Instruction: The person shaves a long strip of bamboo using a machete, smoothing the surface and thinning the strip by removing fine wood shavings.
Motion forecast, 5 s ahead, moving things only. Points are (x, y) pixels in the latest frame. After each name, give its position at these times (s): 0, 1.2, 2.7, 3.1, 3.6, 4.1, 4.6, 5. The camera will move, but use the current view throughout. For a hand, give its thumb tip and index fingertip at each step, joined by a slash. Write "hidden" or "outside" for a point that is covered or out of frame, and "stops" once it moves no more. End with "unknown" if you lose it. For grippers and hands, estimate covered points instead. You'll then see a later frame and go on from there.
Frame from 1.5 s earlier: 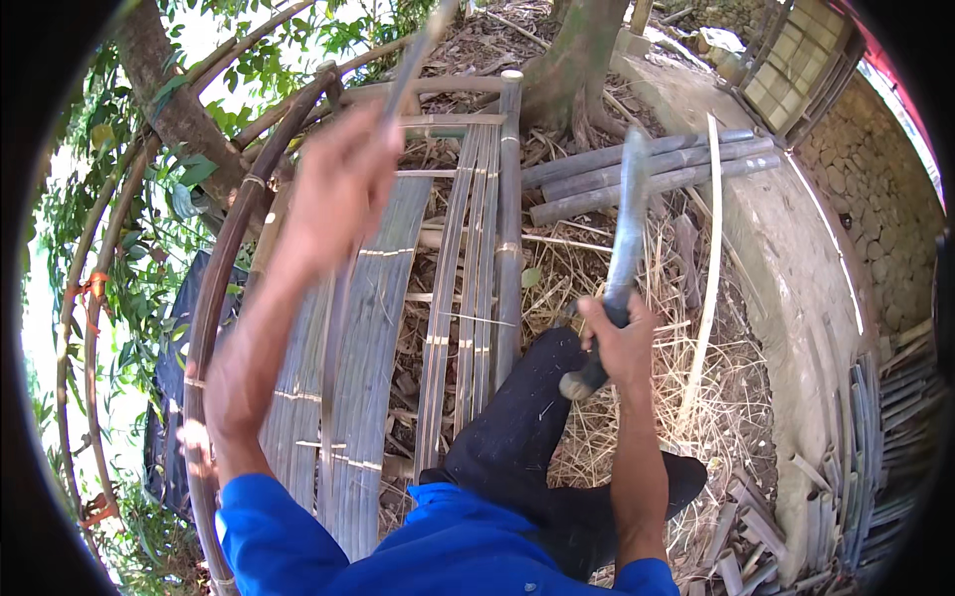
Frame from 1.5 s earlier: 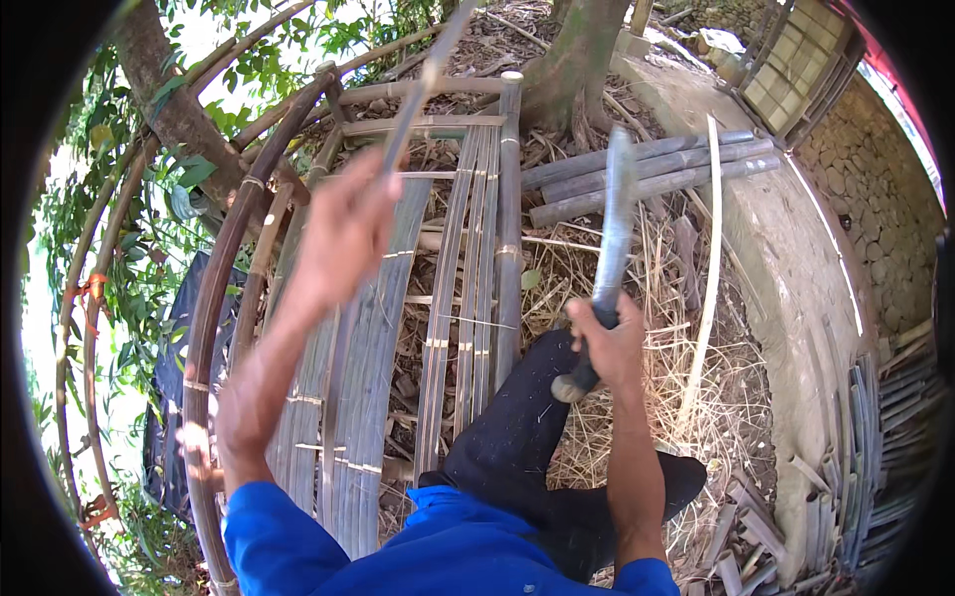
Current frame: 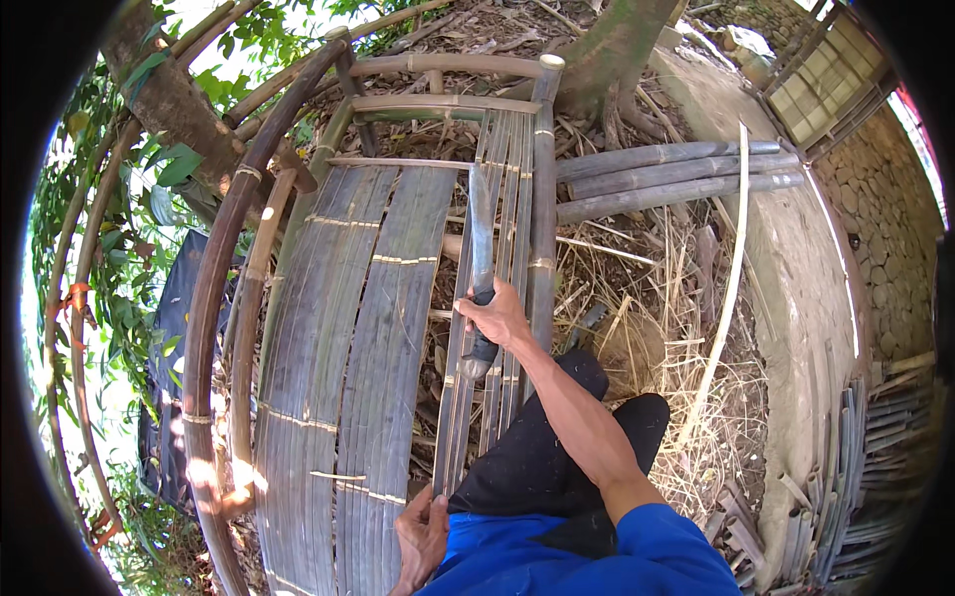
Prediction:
machete: (480, 268) (564, 266) (681, 424) (712, 430) (729, 448) (630, 470) (636, 434) (629, 394)
long bamboo strip: (452, 380) (454, 374) (447, 291) (581, 430) (537, 404) (565, 380) (660, 465) (656, 471)
left hand: (439, 499)/(448, 497) (446, 462)/(435, 436) (442, 312)/(444, 301) (545, 437)/(556, 414) (396, 364)/(431, 349) (191, 422)/(355, 418) outside/(673, 550) outside/(656, 583)
right hand: (457, 303)/(471, 297) (546, 304)/(556, 302) (657, 439)/(658, 444) (694, 424)/(688, 423) (708, 433)/(708, 440) (623, 476)/(638, 461) (622, 472)/(641, 453) (616, 474)/(636, 463)

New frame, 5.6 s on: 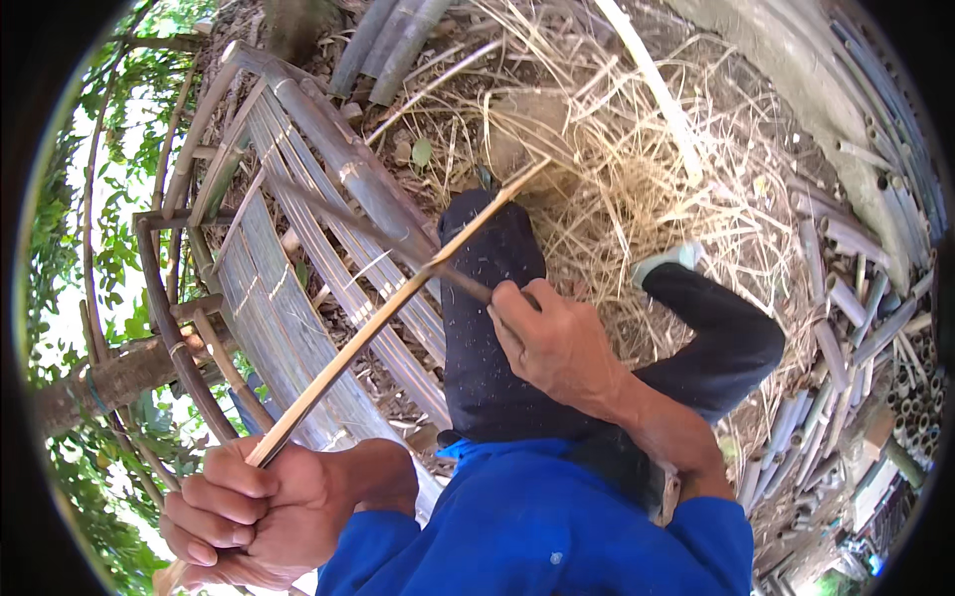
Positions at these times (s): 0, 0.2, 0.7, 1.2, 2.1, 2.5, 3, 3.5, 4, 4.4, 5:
machete: (410, 253) (470, 215) (412, 265) (546, 185) (328, 289) (383, 273) (385, 296) (412, 264) (516, 211) (553, 177) (453, 302)
long bamboo strip: (366, 335) (378, 315) (394, 303) (406, 289) (354, 380) (371, 355) (391, 337) (403, 319) (411, 300) (416, 293) (388, 341)
left hand: (192, 588)/(216, 564) (185, 580)/(210, 559) (179, 566)/(202, 551) (163, 562)/(193, 550) outside/(236, 572) outside/(243, 570) outside outside/(247, 592) outside/(232, 586) outside/(228, 584) outside/(268, 595)
right hand: (503, 314)/(504, 293) (528, 273)/(535, 265) (521, 261)/(527, 249) (572, 222)/(572, 210) (484, 361)/(490, 330) (486, 346)/(489, 319) (488, 345)/(492, 327) (518, 288)/(524, 280) (543, 236)/(548, 226) (569, 214)/(575, 209) (505, 332)/(519, 328)

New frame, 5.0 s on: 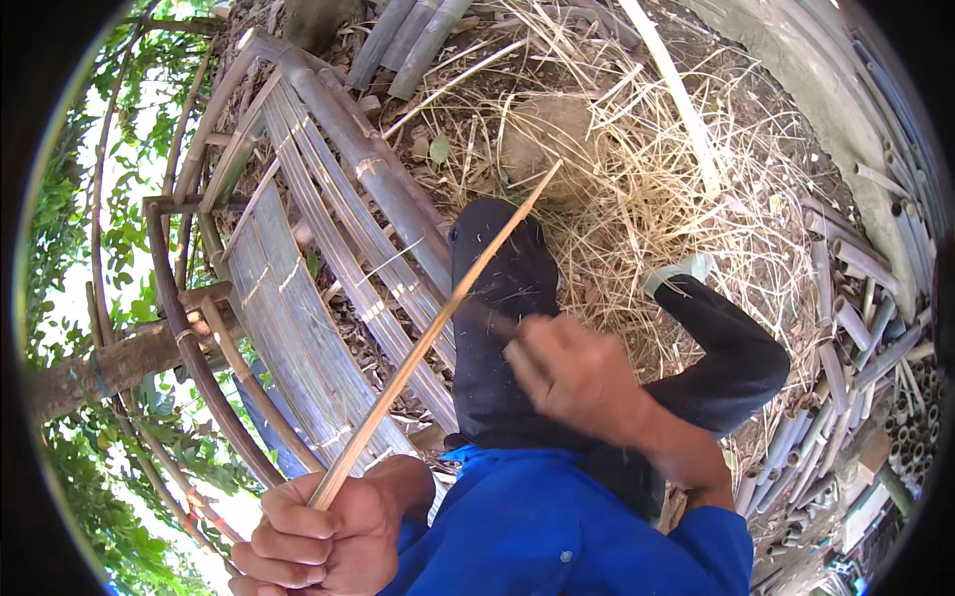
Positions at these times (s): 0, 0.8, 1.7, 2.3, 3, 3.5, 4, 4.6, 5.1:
machete: (477, 314) (458, 261) (520, 206) (571, 205) (581, 278) (387, 378) (526, 210) (570, 187) (581, 277)
long bamboo strip: (415, 355) (436, 328) (442, 303) (452, 297) (425, 319) (442, 335) (448, 309) (466, 289) (436, 316)
left hand: outside outside/(296, 594) (199, 591)/(212, 571) (192, 579)/(212, 570) (205, 591)/(218, 569) outside/(259, 575) (224, 585)/(183, 567) (203, 594)/(227, 568) outside/(233, 565)
right hand: (526, 348)/(540, 345) (545, 291)/(554, 283) (566, 264)/(577, 260) (596, 234)/(599, 227) (572, 282)/(586, 275) (522, 388)/(525, 366) (569, 270)/(574, 259) (601, 233)/(606, 228) (577, 286)/(590, 279)

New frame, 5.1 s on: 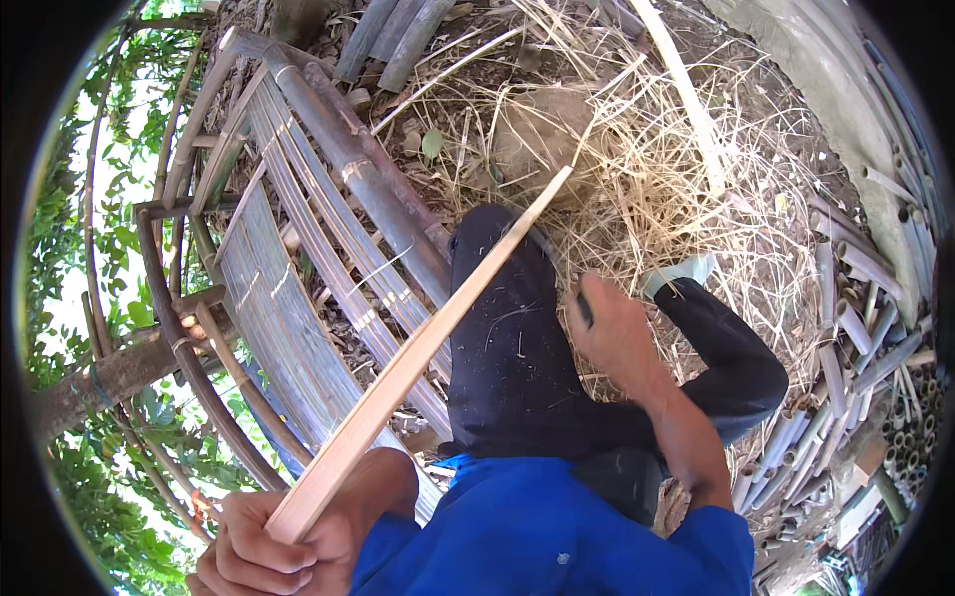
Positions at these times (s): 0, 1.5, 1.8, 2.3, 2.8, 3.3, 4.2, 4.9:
machete: (575, 292) (578, 212) (617, 219) (464, 282) (608, 245) (559, 229) (348, 409) (580, 233)
long bamboo strip: (418, 355) (457, 333) (458, 326) (457, 335) (456, 328) (436, 315) (415, 362) (431, 313)
left hand: outside outside outside outside outside outside outside/(290, 593) outside/(259, 585)
right hand: (571, 301)/(585, 295) (594, 255)/(595, 249) (612, 240)/(618, 234) (553, 304)/(564, 296) (614, 262)/(618, 248) (574, 256)/(584, 252) (495, 418)/(494, 402) (580, 243)/(587, 239)

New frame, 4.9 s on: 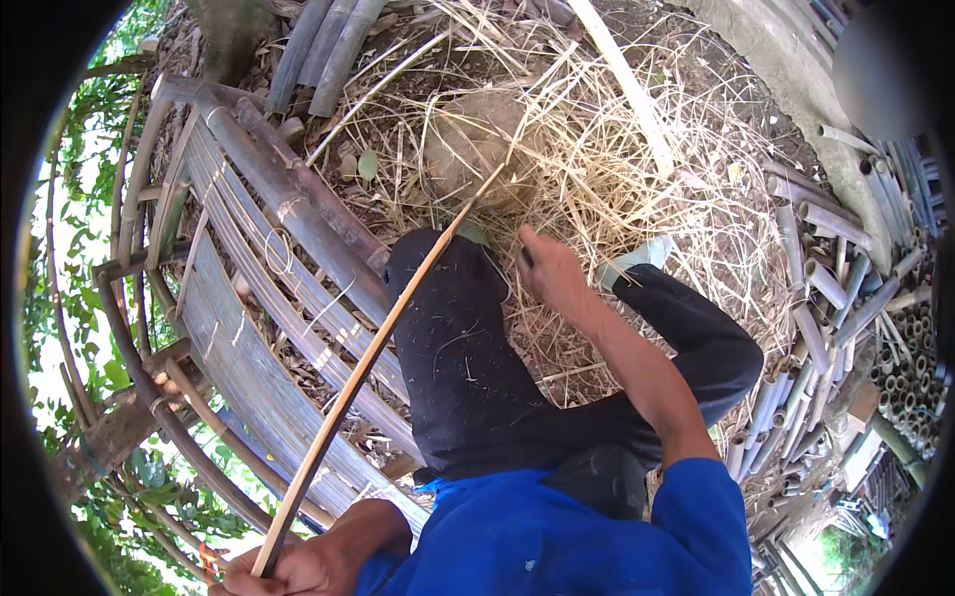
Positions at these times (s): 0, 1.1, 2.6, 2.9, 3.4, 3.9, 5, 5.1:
machete: (516, 241) (671, 137) (776, 86) (499, 362) (697, 129) (563, 268) (752, 267) (650, 170)
long bamboo strip: (366, 362) (218, 38) (605, 232) (589, 216) (583, 259) (554, 260) (573, 263) (538, 267)
left hand: outside (245, 112)/(254, 62) (459, 434)/(466, 423) (497, 386)/(506, 372) (470, 442)/(480, 417) (488, 413)/(488, 370) (463, 440)/(473, 409) (479, 415)/(491, 381)
right hand: (518, 252)/(524, 246) (662, 208)/(675, 220) (777, 150)/(754, 174) (538, 370)/(585, 347) (710, 197)/(718, 225) (595, 311)/(630, 299) (758, 207)/(735, 228) (686, 241)/(683, 249)

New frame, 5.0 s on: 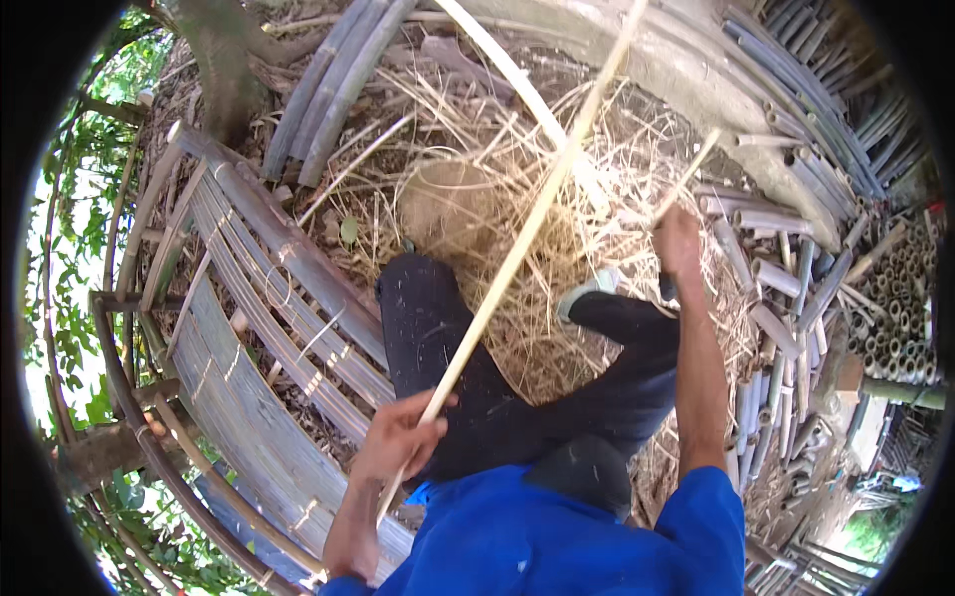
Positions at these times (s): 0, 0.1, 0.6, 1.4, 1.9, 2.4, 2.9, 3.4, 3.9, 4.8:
machete: (667, 246) (564, 190) (474, 300) (583, 166) (453, 370) (614, 165) (500, 233) (477, 307) (491, 293) (461, 326)
long bamboo strip: (512, 261) (486, 267) (477, 274) (487, 261) (468, 252) (543, 286) (498, 231) (488, 229) (495, 241) (489, 236)
left hand: (441, 422)/(448, 398) (453, 396)/(461, 371) (455, 364)/(451, 329) (416, 423)/(414, 385) (439, 382)/(444, 350) (418, 469)/(416, 433) (469, 326)/(464, 297) (452, 339)/(452, 325) (436, 385)/(438, 367) (460, 355)/(453, 324)
right hand: (655, 195)/(646, 222) (599, 232)/(605, 249) (502, 338)/(535, 326) (590, 191)/(614, 201) (484, 371)/(518, 348) (586, 193)/(590, 217) (519, 269)/(536, 270) (507, 311)/(537, 305) (519, 289)/(541, 286) (500, 327)/(519, 316)

